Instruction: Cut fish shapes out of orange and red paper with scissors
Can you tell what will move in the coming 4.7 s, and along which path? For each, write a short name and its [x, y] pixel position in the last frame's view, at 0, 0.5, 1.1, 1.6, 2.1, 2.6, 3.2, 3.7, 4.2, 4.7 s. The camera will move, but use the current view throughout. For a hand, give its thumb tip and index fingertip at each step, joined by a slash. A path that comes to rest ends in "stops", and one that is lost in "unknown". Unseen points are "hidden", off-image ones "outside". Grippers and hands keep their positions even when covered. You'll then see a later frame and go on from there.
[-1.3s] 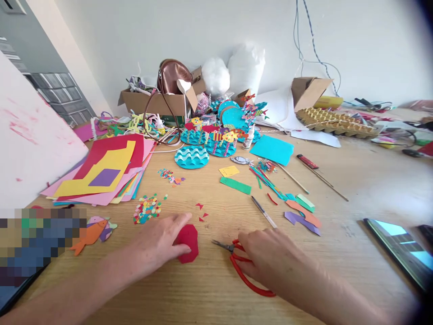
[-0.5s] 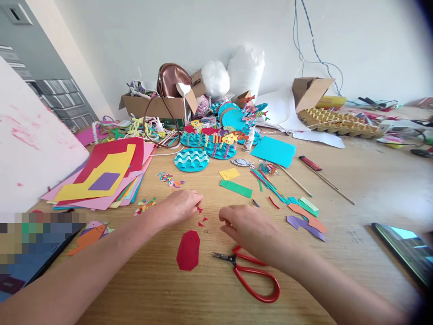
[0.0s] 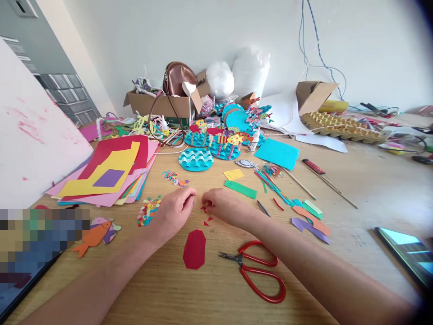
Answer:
left hand: [191, 198]/[197, 200] [190, 199]/[195, 201] [190, 199]/[195, 201] [190, 200]/[195, 203] [191, 200]/[195, 205] [191, 201]/[196, 203] [191, 200]/[195, 202] [191, 200]/[195, 202] [193, 202]/[198, 203] [208, 218]/[208, 222]
right hand: [210, 208]/[203, 206] [211, 208]/[206, 211] [213, 210]/[211, 212] [212, 211]/[207, 211] [216, 214]/[211, 217] [213, 217]/[211, 220] [208, 221]/[207, 222] [216, 214]/[212, 216] [216, 214]/[210, 215] [233, 223]/[230, 230]

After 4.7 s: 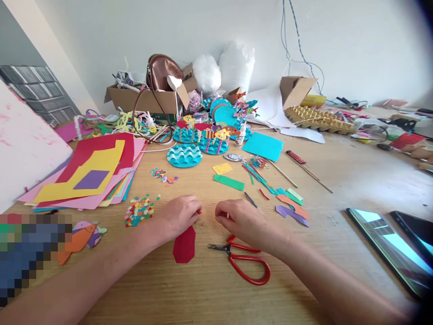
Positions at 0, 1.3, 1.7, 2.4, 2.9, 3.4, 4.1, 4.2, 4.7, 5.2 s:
left hand: [197, 213]/[198, 217] [166, 176]/[169, 181] [178, 187]/[181, 191] [193, 220]/[195, 223] [193, 218]/[192, 224] [192, 215]/[192, 221] [192, 219]/[192, 226] stops
right hand: [221, 215]/[219, 222] [227, 220]/[227, 231] [227, 219]/[226, 229] [227, 223]/[225, 230] [226, 224]/[225, 233] stops

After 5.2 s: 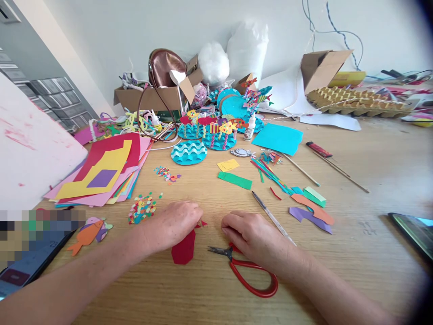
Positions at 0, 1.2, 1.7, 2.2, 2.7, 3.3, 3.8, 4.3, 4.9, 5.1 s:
left hand: [194, 218]/[193, 226] [197, 216]/[200, 223] [171, 182]/[171, 187] [170, 177]/[171, 182] [197, 223]/[195, 226] [195, 219]/[194, 226] [205, 220]/[202, 226] [203, 223]/[199, 229] [198, 226]/[200, 232] [200, 226]/[201, 232]

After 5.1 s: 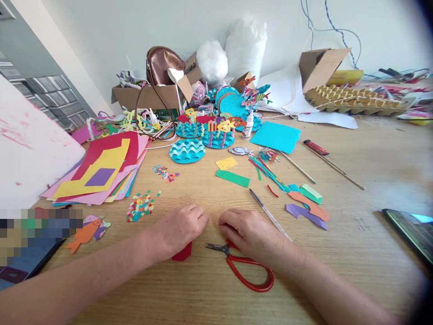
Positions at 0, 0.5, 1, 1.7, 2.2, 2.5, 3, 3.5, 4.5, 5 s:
red paper cutout: [183, 252] [183, 252] [183, 252] [183, 252] [183, 252] [183, 252] [183, 252] [183, 252] [181, 243] [182, 243]
red-handled scissors: [239, 258] [239, 258] [239, 258] [239, 258] [239, 258] [239, 258] [239, 258] [239, 258] [237, 257] [230, 245]
small red paper scraps: [200, 220] [200, 220] [201, 222] hidden hidden hidden [194, 203] [170, 177] stops
left hand: [198, 224]/[199, 230] [194, 208]/[194, 214] [196, 220]/[196, 226] [196, 223]/[196, 229] [196, 221]/[196, 228] [196, 225]/[197, 230] [188, 200]/[189, 207] [166, 173]/[167, 178] [180, 247]/[183, 229] [181, 245]/[189, 228]
right hand: [224, 225]/[226, 235] [224, 225]/[226, 235] [223, 225]/[225, 235] [223, 225]/[226, 235] [223, 225]/[226, 236] [223, 225]/[227, 235] [223, 226]/[226, 236] [224, 226]/[227, 237] [241, 250]/[239, 251] [239, 250]/[238, 255]

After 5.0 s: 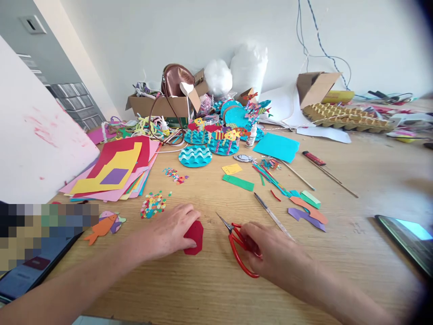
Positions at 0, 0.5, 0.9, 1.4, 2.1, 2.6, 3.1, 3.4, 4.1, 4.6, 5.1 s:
red paper cutout: [194, 237] [191, 237] [193, 239] [198, 244] [203, 226] [220, 203] [211, 198] [213, 202] [200, 190] [207, 188] [206, 189]
red-handled scissors: [238, 241] [223, 221] [216, 230] [215, 230] [231, 215] [244, 193] [238, 201] [234, 202] [232, 219] [237, 215] [235, 216]
left hand: [191, 241]/[198, 226] [175, 233]/[179, 219] [182, 226]/[187, 214] [200, 238]/[198, 219] [202, 221]/[200, 204] [225, 197]/[228, 196] [216, 192]/[217, 193] [220, 199]/[220, 201] [209, 185]/[208, 187] [217, 184]/[215, 186] [215, 185]/[214, 188]
right hand: [246, 246]/[246, 251] [213, 235]/[216, 225] [203, 237]/[209, 228] [204, 240]/[208, 229] [215, 218]/[224, 213] [225, 200]/[235, 192] [224, 200]/[229, 202] [216, 208]/[227, 203] [218, 210]/[230, 229] [221, 205]/[231, 225] [219, 209]/[230, 226]

